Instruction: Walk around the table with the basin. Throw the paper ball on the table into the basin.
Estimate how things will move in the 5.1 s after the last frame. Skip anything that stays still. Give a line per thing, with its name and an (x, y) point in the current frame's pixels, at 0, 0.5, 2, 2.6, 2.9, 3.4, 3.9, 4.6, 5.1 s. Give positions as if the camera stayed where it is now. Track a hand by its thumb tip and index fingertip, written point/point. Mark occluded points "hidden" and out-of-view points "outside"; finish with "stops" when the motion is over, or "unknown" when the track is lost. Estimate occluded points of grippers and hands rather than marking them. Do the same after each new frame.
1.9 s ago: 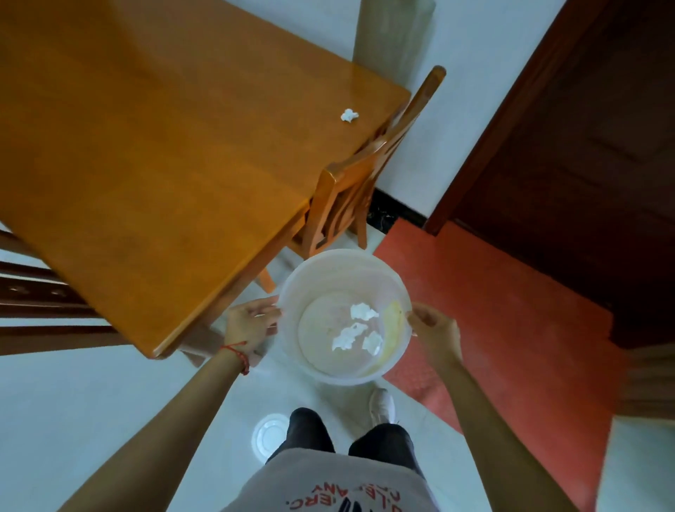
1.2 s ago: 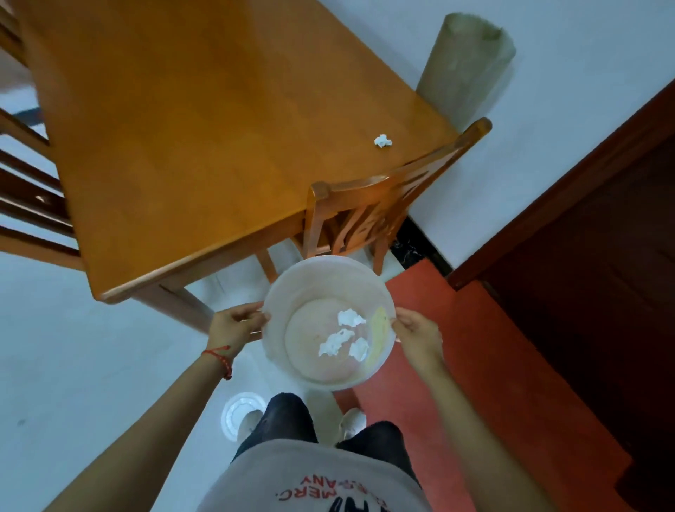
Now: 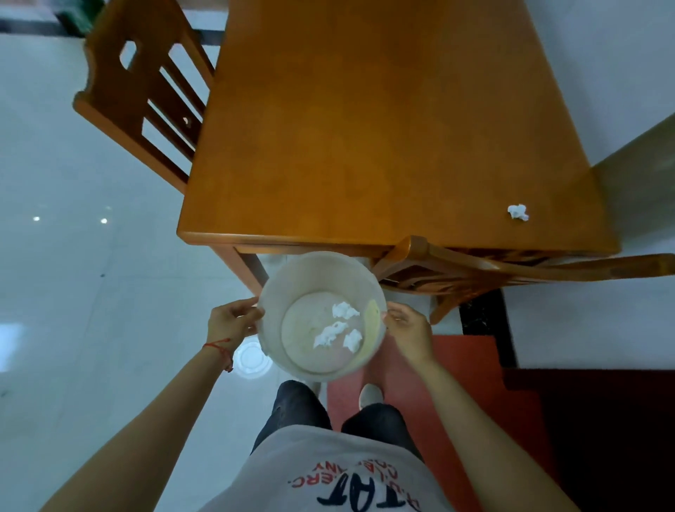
translucent plastic basin: (321, 316) (326, 310) (331, 310) (335, 310) (335, 309) (336, 309) (335, 310) (340, 308) (342, 309)
crumpled white paper ball: (518, 212) (518, 212) hidden (483, 201) (441, 199) (380, 215) (383, 216) (362, 241) (331, 292)
left hand: (263, 310)/(261, 300) (270, 322)/(262, 312) (279, 322)/(267, 316) (283, 323)/(272, 317) (283, 323)/(271, 317) (281, 322)/(272, 318) (282, 327)/(274, 323) (288, 329)/(278, 324) (290, 331)/(280, 325)
right hand: (383, 314)/(383, 304) (394, 306)/(393, 292) (502, 184)/(508, 180) (461, 192)/(467, 184) (417, 193)/(421, 181) (357, 217)/(351, 200) (382, 205)/(372, 198) (343, 237)/(326, 238) (343, 239)/(329, 238)

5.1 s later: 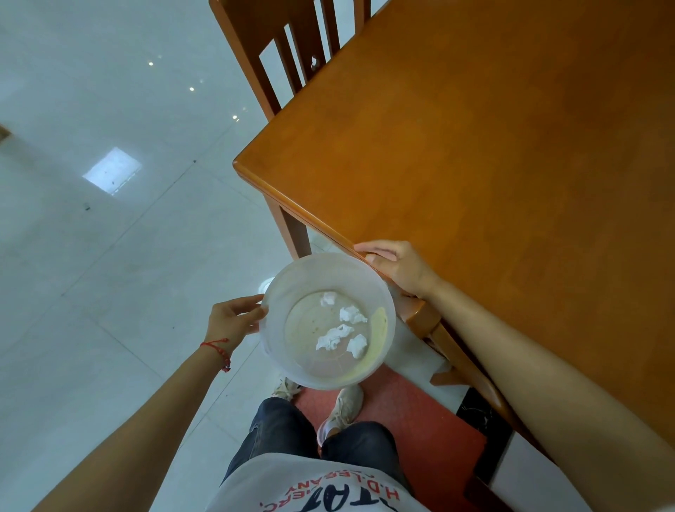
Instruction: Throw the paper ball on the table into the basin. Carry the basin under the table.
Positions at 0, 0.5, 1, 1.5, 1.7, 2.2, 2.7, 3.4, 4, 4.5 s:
translucent plastic basin: (328, 321) (297, 314) (222, 288) (138, 286) (110, 285) (74, 232) (42, 156) (16, 56) outside outside
crumpled white paper ball: (328, 299) (303, 295) (226, 269) (133, 265) (97, 262) (60, 217) (31, 145) (8, 42) outside outside
left hand: (267, 309)/(265, 297) (232, 309)/(231, 299) (154, 291)/(156, 281) (63, 301)/(65, 293) (33, 312)/(33, 304) (8, 268)/(7, 267) outside outside outside outside
right hand: (366, 258)/(356, 248) (344, 251)/(343, 240) (282, 260)/(296, 251) (200, 264)/(208, 252) (174, 255)/(177, 243) (126, 194)/(125, 187) (92, 124)/(97, 120) (64, 40)/(72, 39) outside outside

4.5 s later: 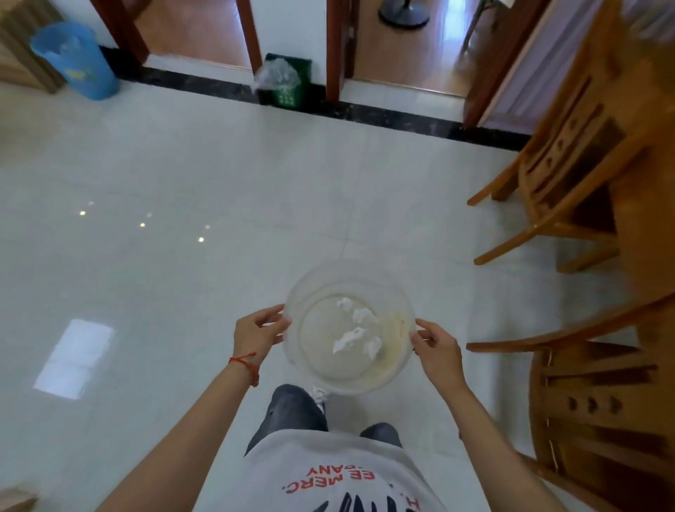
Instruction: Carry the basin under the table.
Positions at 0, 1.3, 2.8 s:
translucent plastic basin: (349, 327) (498, 200) (491, 281)
crumpled white paper ball: (344, 304) (508, 189) (504, 279)
left hand: (290, 317)/(286, 306) (472, 163)/(471, 160) (489, 255)/(493, 254)
right hand: (412, 332)/(412, 321) (532, 237)/(537, 236) (492, 309)/(496, 313)

